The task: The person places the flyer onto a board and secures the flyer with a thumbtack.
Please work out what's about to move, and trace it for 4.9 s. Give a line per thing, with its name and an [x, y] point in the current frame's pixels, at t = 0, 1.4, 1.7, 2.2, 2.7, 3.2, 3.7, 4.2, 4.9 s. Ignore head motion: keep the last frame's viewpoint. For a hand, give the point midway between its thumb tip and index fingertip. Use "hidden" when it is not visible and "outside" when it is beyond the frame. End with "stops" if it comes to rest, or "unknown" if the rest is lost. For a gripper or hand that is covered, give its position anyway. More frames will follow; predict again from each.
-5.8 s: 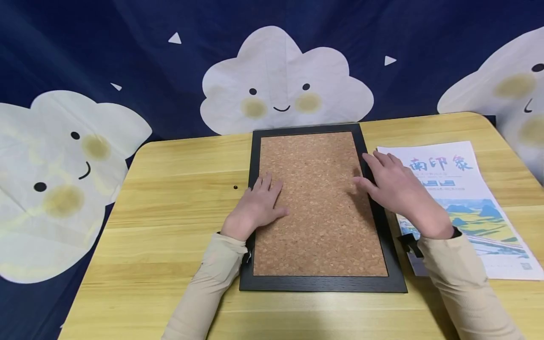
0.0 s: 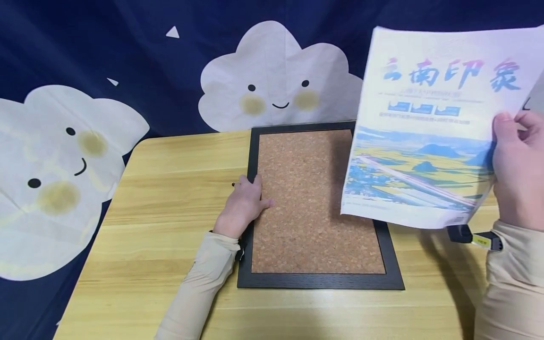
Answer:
colorful printed paper flyer: [432, 127] [373, 152] [371, 152] [350, 166] [330, 179] [317, 193] stops
right hand: [502, 113] [426, 128] [427, 129] [396, 140] [368, 156] [356, 174] [358, 172] [355, 174] [353, 177]

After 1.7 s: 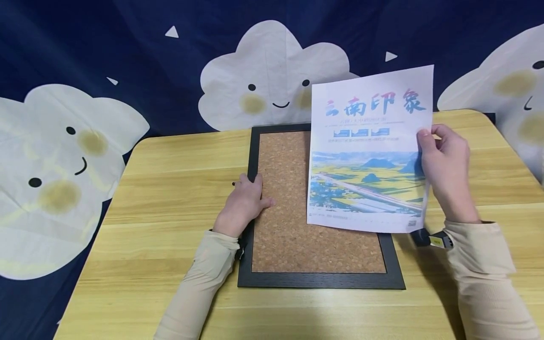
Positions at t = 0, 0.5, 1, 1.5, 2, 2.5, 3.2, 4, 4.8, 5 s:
colorful printed paper flyer: [369, 153] [348, 167] [328, 180] [315, 193] stops
right hand: [423, 130] [393, 141] [366, 157] [354, 174] [356, 173] [353, 175] [351, 178] [348, 181] [354, 175] [355, 174]

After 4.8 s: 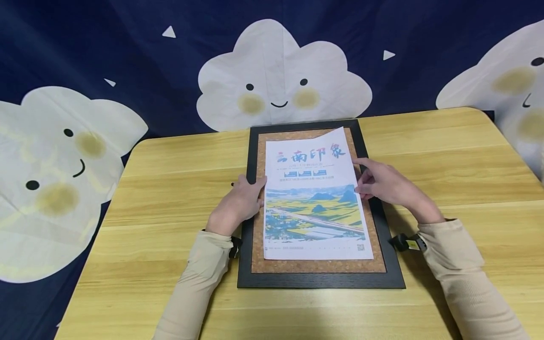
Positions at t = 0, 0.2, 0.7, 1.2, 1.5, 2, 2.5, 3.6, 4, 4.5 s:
left hand: [263, 187] [263, 187] [263, 186] [262, 187] [258, 178] [247, 173] [243, 175] [227, 181] stops

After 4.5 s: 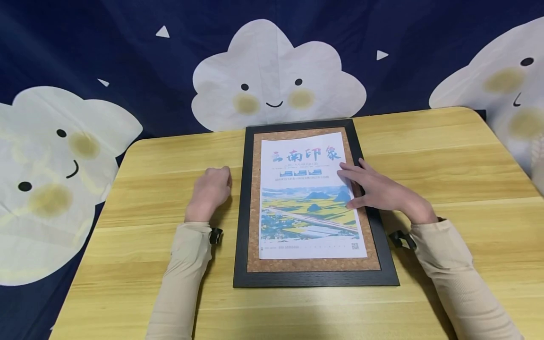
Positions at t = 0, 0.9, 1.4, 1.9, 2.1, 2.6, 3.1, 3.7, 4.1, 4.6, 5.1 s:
left hand: [223, 185] [228, 172] [250, 158] [263, 136] [267, 136] [274, 141] [291, 149] [302, 145] [305, 141] [308, 142] [309, 143]

